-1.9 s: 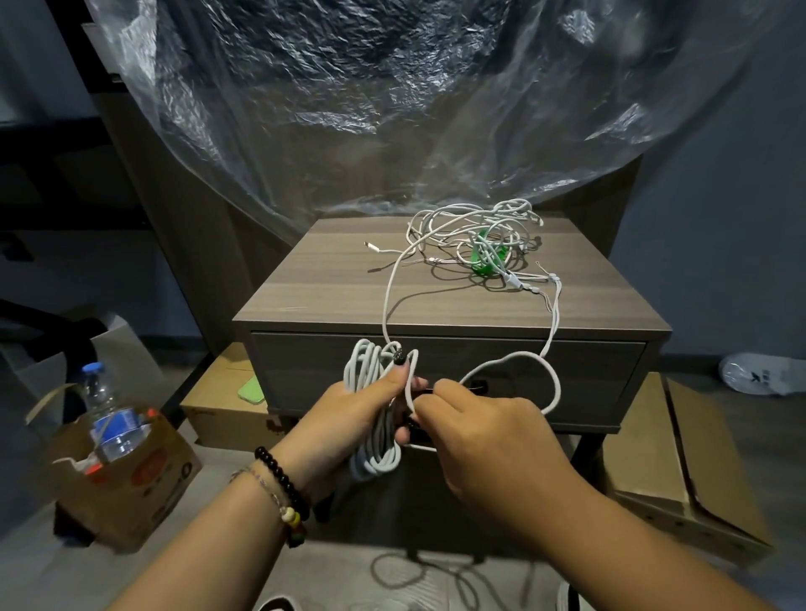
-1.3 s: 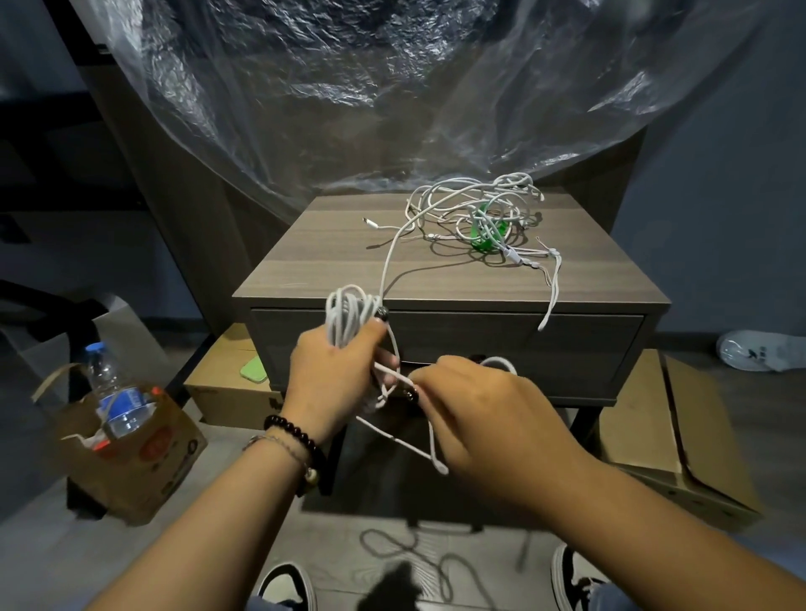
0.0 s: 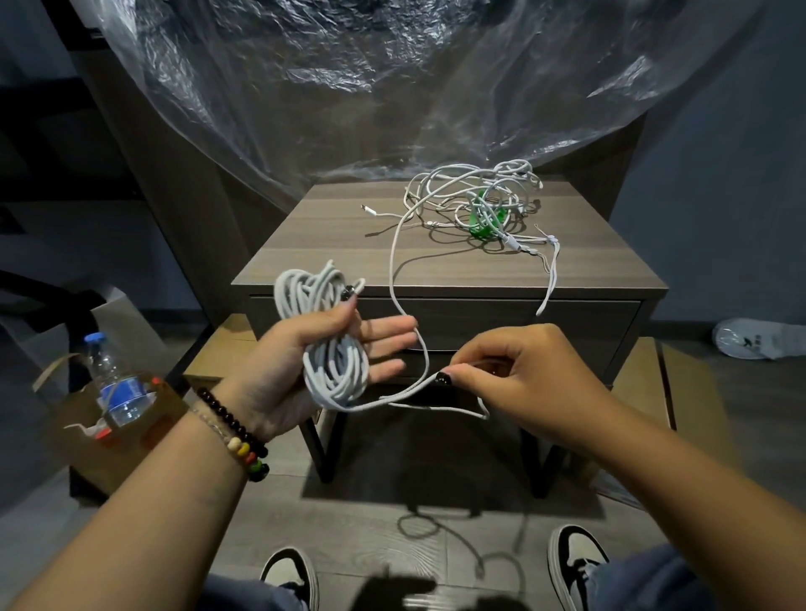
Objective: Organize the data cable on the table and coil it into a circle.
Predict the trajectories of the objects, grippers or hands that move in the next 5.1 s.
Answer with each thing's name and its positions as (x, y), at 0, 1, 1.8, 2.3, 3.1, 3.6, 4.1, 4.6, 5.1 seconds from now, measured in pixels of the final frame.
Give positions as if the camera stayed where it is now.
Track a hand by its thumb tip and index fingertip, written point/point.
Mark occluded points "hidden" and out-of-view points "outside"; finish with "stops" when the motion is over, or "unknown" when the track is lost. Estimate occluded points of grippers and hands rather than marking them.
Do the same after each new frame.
long white data cable: (324, 338) (400, 388) (401, 366) (324, 326) (336, 317) (305, 317) (277, 309) (331, 351) (368, 383)
left hand: (362, 302)/(374, 329) (450, 401)/(445, 397) (386, 378)/(379, 367) (357, 291)/(360, 313) (375, 321)/(373, 323) (333, 281)/(331, 297) (304, 259)/(297, 286) (379, 319)/(403, 340) (417, 359)/(427, 395)
right hand: (443, 372)/(445, 375) (454, 352)/(458, 356) (461, 348)/(440, 354) (419, 374)/(384, 344) (410, 431)/(378, 388) (396, 402)/(382, 415) (420, 396)/(439, 424) (438, 386)/(440, 389) (432, 375)/(431, 373)

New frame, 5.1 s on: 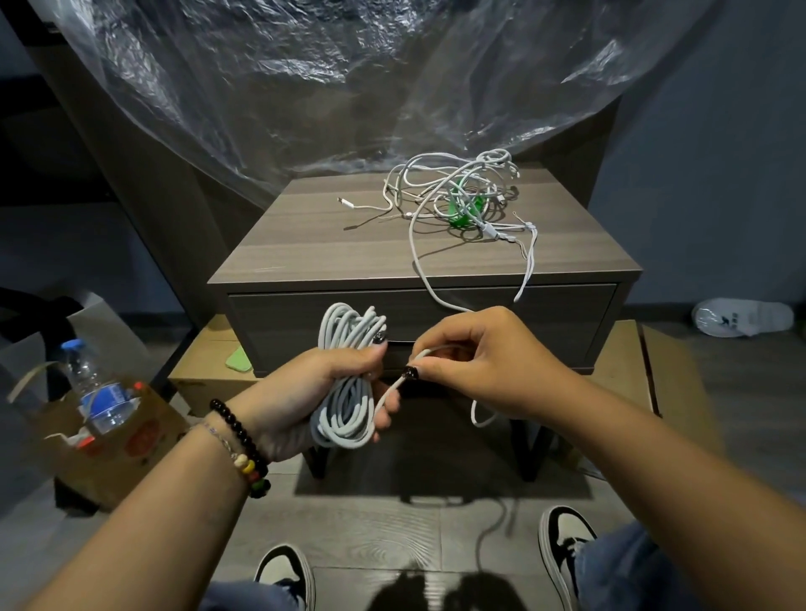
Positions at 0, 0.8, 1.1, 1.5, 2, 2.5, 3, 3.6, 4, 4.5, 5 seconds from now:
long white data cable: (346, 375) (395, 404) (386, 377) (328, 340) (351, 346) (319, 329) (252, 322) (365, 390) (377, 396) (413, 452) (361, 355)
left hand: (394, 349)/(407, 384) (424, 448)/(427, 428) (413, 406)/(407, 405) (363, 315)/(371, 337) (394, 339)/(394, 347) (354, 304)/(363, 322) (272, 279)/(283, 303) (415, 393)/(423, 383) (415, 398)/(427, 400) (414, 498)/(401, 495) (363, 373)/(351, 382)
right hand: (411, 365)/(410, 363) (432, 361)/(448, 387) (419, 344)/(412, 371) (407, 354)/(373, 333) (393, 398)/(368, 376) (389, 380)/(369, 365) (399, 402)/(379, 411) (417, 384)/(420, 384) (424, 384)/(429, 383) (438, 399)/(453, 405) (411, 354)/(409, 358)

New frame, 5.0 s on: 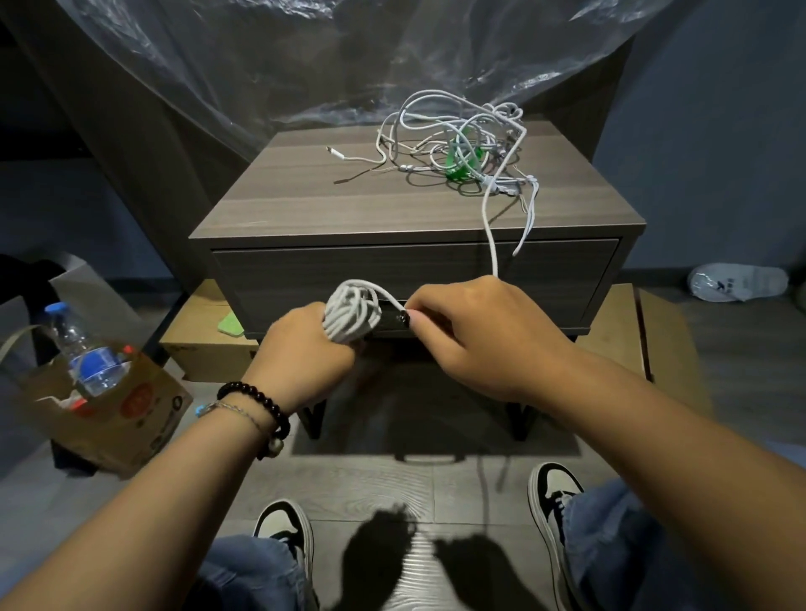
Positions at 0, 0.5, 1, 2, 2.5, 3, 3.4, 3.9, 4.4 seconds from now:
long white data cable: (353, 311) (327, 293) (319, 273) (196, 252) (295, 318) (304, 317) (316, 265) (295, 196) (279, 163)
tangle of thin white cables: (455, 142) (455, 142) (455, 142) (455, 142) (455, 142) (456, 159) (464, 138) (429, 149) (403, 111)
left hand: (355, 331)/(343, 339) (390, 291)/(371, 280) (366, 264)/(358, 266) (217, 211)/(226, 226) (341, 313)/(360, 317) (347, 326)/(353, 305) (348, 286)/(356, 259) (321, 190)/(328, 184) (289, 104)/(326, 154)
right hand: (404, 308)/(402, 313) (422, 297)/(399, 290) (396, 333)/(384, 328) (362, 322)/(362, 325) (356, 311)/(362, 304) (376, 268)/(371, 266) (347, 187)/(351, 187) (348, 57)/(365, 58) (308, 84)/(315, 91)

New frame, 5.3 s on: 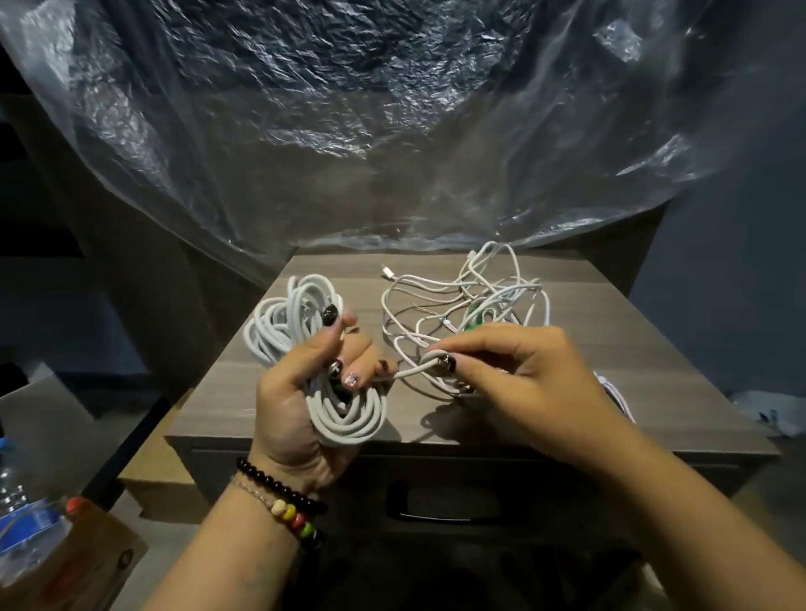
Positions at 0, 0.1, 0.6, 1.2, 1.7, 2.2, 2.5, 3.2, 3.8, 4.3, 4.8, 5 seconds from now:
long white data cable: (319, 359) (327, 357) (361, 354) (375, 382) (389, 403) (390, 413) (388, 419) (338, 371) (302, 334) (326, 354) (298, 343) (294, 338)
tangle of thin white cables: (469, 311) (469, 311) (467, 325) (467, 325) (478, 331) (480, 327) (489, 333) (460, 292) (384, 269) (394, 259) (394, 266) (425, 274)
left hand: (350, 329)/(357, 326) (370, 332)/(367, 333) (414, 376)/(420, 349) (431, 405)/(426, 399) (446, 434)/(447, 411) (444, 462)/(446, 419) (445, 466)/(455, 428) (406, 393)/(407, 370) (353, 330)/(346, 338) (377, 362)/(373, 352) (355, 349)/(344, 349) (344, 349)/(338, 346)
right hand: (447, 358)/(427, 341) (462, 337)/(440, 329) (492, 292)/(476, 293) (488, 342)/(482, 332) (464, 409)/(484, 440) (453, 392)/(454, 419) (455, 402)/(456, 417) (484, 264)/(459, 222) (409, 269)/(383, 263) (381, 326)/(392, 313) (418, 258)/(426, 265) (461, 203)/(447, 216)

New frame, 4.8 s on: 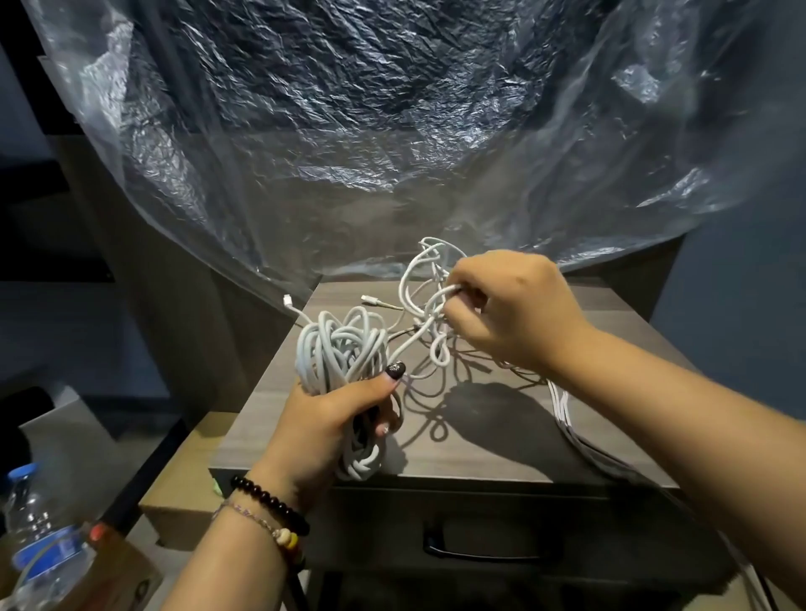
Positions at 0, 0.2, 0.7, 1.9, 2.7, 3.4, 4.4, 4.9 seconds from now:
long white data cable: (346, 378) (342, 373) (341, 363) (322, 368) (341, 371) (351, 362) (309, 352) (298, 356)
tangle of thin white cables: (435, 302) (463, 309) (459, 303) (451, 327) (448, 332) (446, 322) (501, 308) (568, 333)
left hand: (404, 385)/(394, 385) (397, 386)/(388, 382) (390, 373)/(382, 376) (367, 367)/(363, 375) (387, 384)/(381, 374) (397, 379)/(398, 379) (349, 364)/(350, 360) (345, 354)/(345, 363)
right hand: (458, 294)/(465, 300) (497, 241)/(483, 253) (550, 191)/(520, 198) (563, 192)/(567, 198) (488, 290)/(473, 280) (481, 282)/(475, 277) (517, 156)/(515, 151) (459, 300)/(434, 292)

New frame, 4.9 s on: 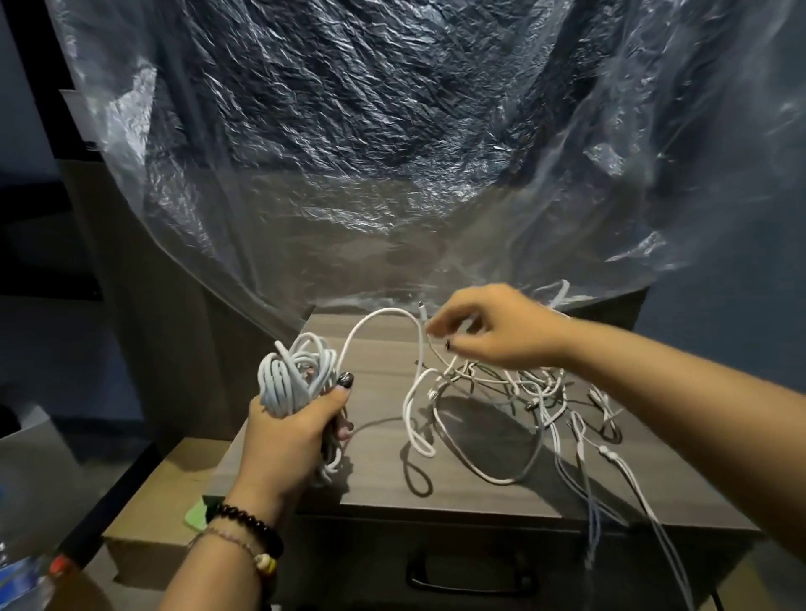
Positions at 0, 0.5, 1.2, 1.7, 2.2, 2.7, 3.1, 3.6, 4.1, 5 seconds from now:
long white data cable: (300, 388) (273, 395) (263, 400) (283, 454) outside (256, 588) outside outside (364, 574) (283, 567)
left hand: (343, 388)/(343, 397) (317, 391)/(320, 401) (311, 387)/(318, 416) (329, 418)/(337, 446) (272, 577)/(274, 561) (345, 570)/(336, 572) outside/(463, 586) outside (418, 578)/(407, 556) (354, 520)/(335, 508)
right hand: (448, 341)/(426, 332) (463, 231)/(462, 240) (474, 175)/(451, 175) (420, 438)/(380, 383) outside (453, 520)/(444, 524) (429, 547)/(414, 542) (471, 508)/(464, 497) (457, 494)/(446, 480) outside

